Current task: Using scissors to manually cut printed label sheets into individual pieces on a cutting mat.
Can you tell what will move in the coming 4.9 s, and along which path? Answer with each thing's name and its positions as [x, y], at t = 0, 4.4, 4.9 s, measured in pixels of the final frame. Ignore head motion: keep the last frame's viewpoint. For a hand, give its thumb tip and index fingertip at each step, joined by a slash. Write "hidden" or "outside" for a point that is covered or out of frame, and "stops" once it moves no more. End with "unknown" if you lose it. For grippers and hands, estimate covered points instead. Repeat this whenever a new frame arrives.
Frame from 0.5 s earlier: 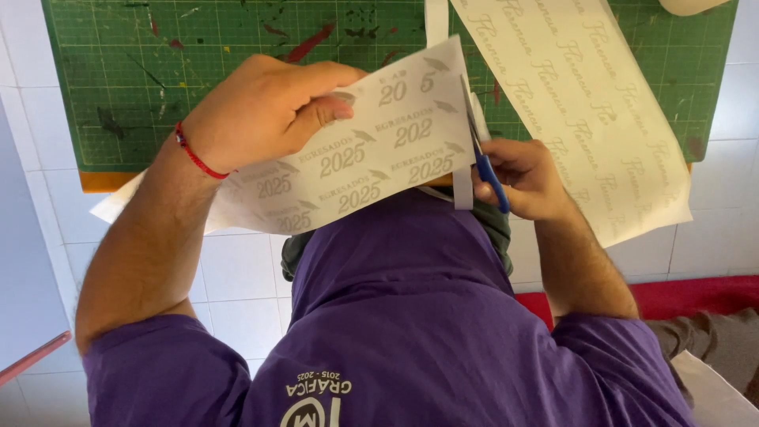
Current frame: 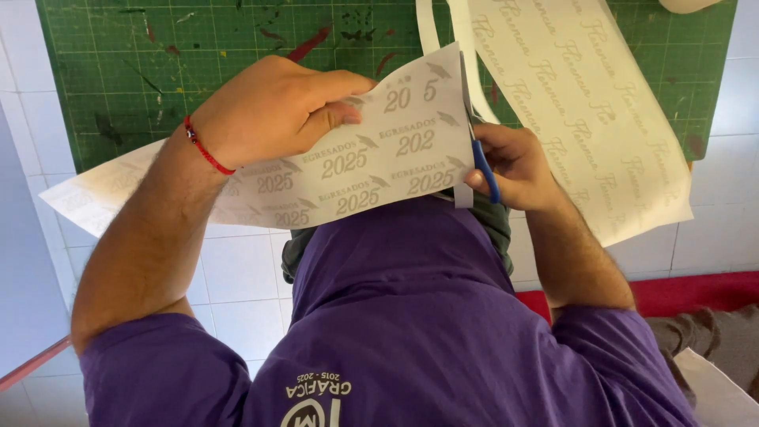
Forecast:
blue-handled scissors: [476, 140] [641, 116] [673, 154]
long 'Egresados 2025' label sheet: [296, 172] [381, 148] [493, 99]
left hand: [352, 111]/[365, 95] [488, 111]/[523, 68] [264, 123]/[249, 100]
right hand: [469, 176]/[452, 148] [570, 119]/[622, 115] unknown

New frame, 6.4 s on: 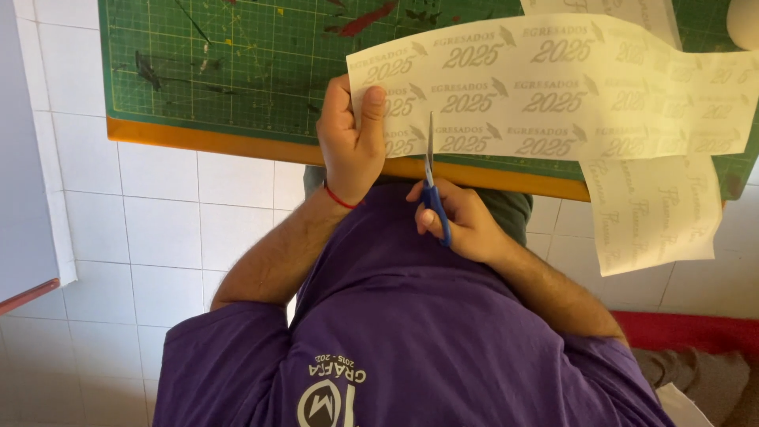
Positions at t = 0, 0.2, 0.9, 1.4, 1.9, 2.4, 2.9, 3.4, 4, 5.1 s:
blue-handled scissors: [431, 185] [431, 186] [433, 180] [435, 178] [439, 155] [440, 143] [449, 162] [431, 172] [445, 171] [456, 182]
long 'Egresados 2025' label sheet: [555, 90] [555, 90] [559, 105] [565, 113] [579, 110] [587, 110] [606, 108] stops
small cut '2025' label piece: hidden hidden hidden hidden [399, 132] [401, 132] [346, 103] [382, 103] [412, 108] [423, 119]
left hand: [376, 96]/[372, 87] [377, 98]/[373, 88] [382, 105]/[378, 102] [385, 111]/[380, 105] [388, 118]/[386, 109] [389, 119]/[384, 104] [384, 121]/[360, 99] [376, 126]/[361, 103] [398, 114]/[401, 105] [417, 117]/[419, 106]
right hand: [420, 212]/[412, 202] [417, 214]/[413, 202] [413, 204]/[416, 199] [419, 207]/[413, 202] [427, 177]/[421, 187] [421, 165]/[423, 178] [438, 201]/[428, 177] [426, 214]/[419, 190] [434, 206]/[429, 187] [443, 215]/[439, 198]

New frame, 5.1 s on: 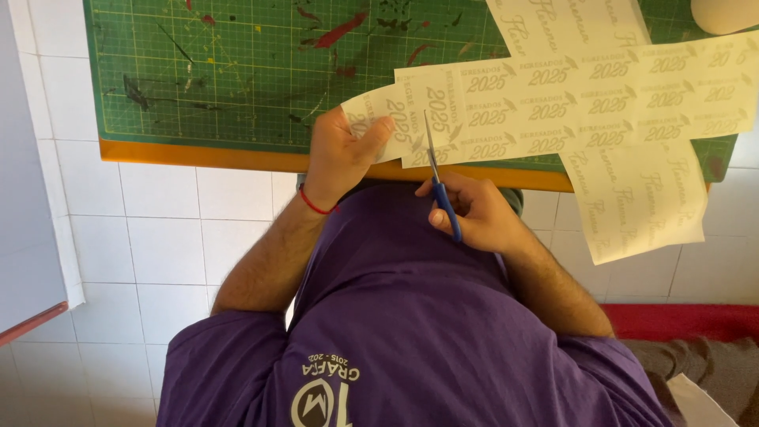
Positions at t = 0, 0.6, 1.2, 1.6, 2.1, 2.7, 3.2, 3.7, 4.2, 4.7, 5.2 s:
blue-handled scissors: [436, 180] [438, 167] [445, 152] [427, 175] [427, 174] [426, 155] [453, 152] [532, 131] [509, 193] [493, 213] [460, 173]
long 'Egresados 2025' label sheet: [579, 102] [579, 102] [579, 102] [579, 102] [579, 102] [579, 102] [579, 102] [579, 102] [589, 105] [591, 87] [591, 75]
small cut '2025' label piece: [398, 121] [404, 128] [383, 104] [396, 103] [400, 106] [404, 123] [411, 98] [363, 71] [335, 70] stops
left hand: [392, 119]/[394, 108] [400, 128]/[402, 118] [377, 107]/[383, 96] [394, 118]/[395, 121] [398, 120]/[399, 129] [412, 129]/[412, 140] [416, 112]/[400, 81] [422, 143]/[412, 85] [421, 179]/[430, 149] [417, 96]/[406, 53] [425, 92]/[415, 53]
right hand: [426, 213]/[422, 197] [425, 201]/[423, 188] [435, 184]/[425, 172] [419, 213]/[417, 189] [416, 211]/[420, 192] [410, 182]/[413, 178] [457, 176]/[431, 182] [485, 162]/[500, 129] [481, 235]/[484, 199] [492, 238]/[480, 231] [454, 194]/[438, 198]

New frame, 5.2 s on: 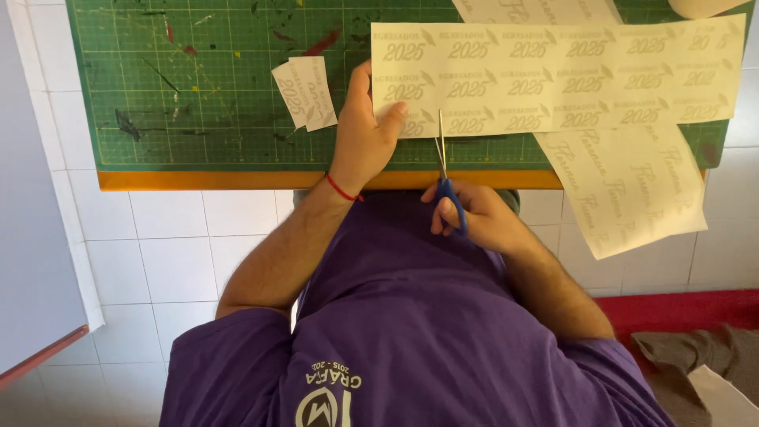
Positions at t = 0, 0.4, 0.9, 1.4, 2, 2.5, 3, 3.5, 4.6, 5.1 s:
blue-handled scissors: [445, 180] [442, 178] [443, 177] [444, 176] [447, 168] [451, 177] [449, 158] [448, 150] [373, 182] [361, 162]
long 'Egresados 2025' label sheet: [560, 77] [557, 80] [555, 83] [553, 81] [557, 110] [553, 113] [557, 112] [567, 111] stops
small cut '2025' label piece: hidden hidden hidden hidden hidden hidden [410, 129] [406, 130] [317, 121] [312, 121]
left hand: [402, 105]/[389, 69] [404, 109]/[394, 74] [404, 110]/[397, 74] [404, 111]/[398, 77] [410, 136]/[401, 97] [409, 149]/[401, 110] [413, 153]/[408, 117] [407, 151]/[402, 116] [294, 122]/[304, 119] [294, 120]/[303, 126]
right hand: [439, 203]/[426, 206] [430, 200]/[423, 201] [432, 200]/[425, 202] [427, 202]/[431, 207] [428, 188]/[426, 195] [437, 199]/[435, 200] [429, 178]/[438, 196] [432, 180]/[438, 183] [365, 218]/[371, 205] [351, 201]/[355, 186]

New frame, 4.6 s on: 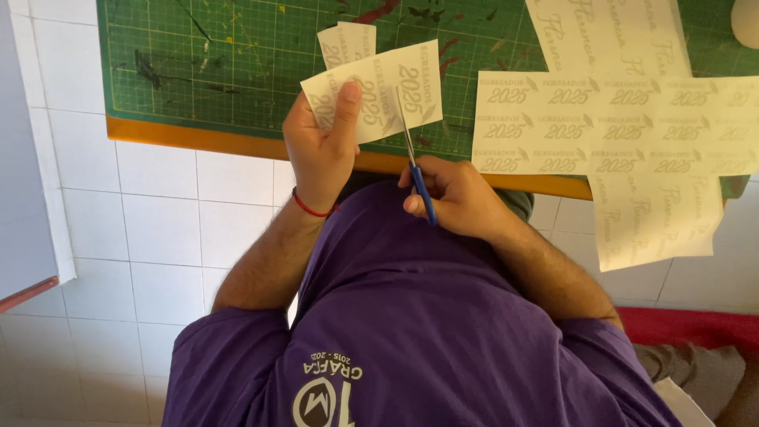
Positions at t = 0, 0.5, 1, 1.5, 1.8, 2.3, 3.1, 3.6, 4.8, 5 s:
blue-handled scissors: [414, 166] [404, 143] [408, 134] [409, 153] [409, 152] [405, 137] [389, 122] [414, 151] [518, 227] [508, 233]
long 'Egresados 2025' label sheet: [619, 125] [619, 125] [619, 125] [619, 125] [619, 125] [619, 125] [619, 125] [619, 125] [596, 124] [574, 124]
small cut '2025' label piece: [372, 93] [366, 92] [328, 60] [379, 73] [381, 72] [377, 81] [331, 67] [358, 81] [351, 39] [351, 39]
left hand: [350, 89]/[355, 88] [349, 88]/[353, 96] [316, 69]/[332, 62] [370, 91]/[378, 93] [373, 92]/[378, 104] [376, 92]/[377, 129] [340, 65]/[359, 91] [365, 76]/[358, 73] [456, 105]/[442, 97] [438, 99]/[426, 88]
right hand: [403, 203]/[406, 190] [390, 183]/[391, 167] [393, 167]/[388, 157] [403, 192]/[394, 169] [403, 193]/[395, 172] [389, 183]/[394, 162] [386, 138]/[371, 159] [426, 175]/[390, 185] [512, 255]/[501, 242] [500, 256]/[494, 247]

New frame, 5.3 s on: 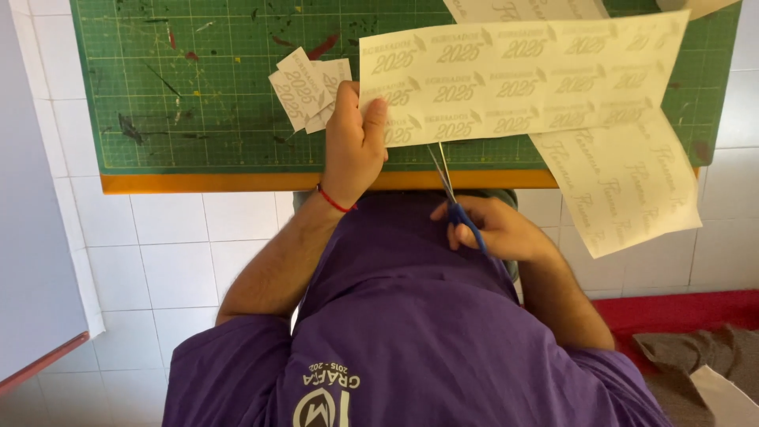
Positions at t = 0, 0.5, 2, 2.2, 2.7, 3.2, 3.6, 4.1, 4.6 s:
blue-handled scissors: [453, 202] [434, 178] [441, 152] [435, 147] [438, 135] [384, 176] [370, 163] [370, 151] [368, 155]
long 'Egresados 2025' label sheet: [519, 78] [527, 78] [532, 109] [535, 108] [544, 107] stops
small cut '2025' label piece: hidden hidden [398, 129] [395, 127] [396, 122] [304, 94] [316, 104] [324, 110] [279, 102]
left hand: [373, 100]/[379, 106] [376, 111]/[380, 115] [393, 132]/[398, 129] [391, 131]/[397, 130] [394, 142]/[385, 132] [277, 111]/[277, 100] [292, 120]/[289, 107] [301, 110]/[304, 114] [262, 106]/[277, 101]
right hand: [451, 227]/[437, 219] [424, 207]/[412, 196] [432, 176]/[427, 182] [418, 173]/[423, 181] [418, 166]/[424, 167] [380, 213]/[377, 194] [363, 197]/[367, 184] [358, 185]/[364, 175] [362, 190]/[359, 179]

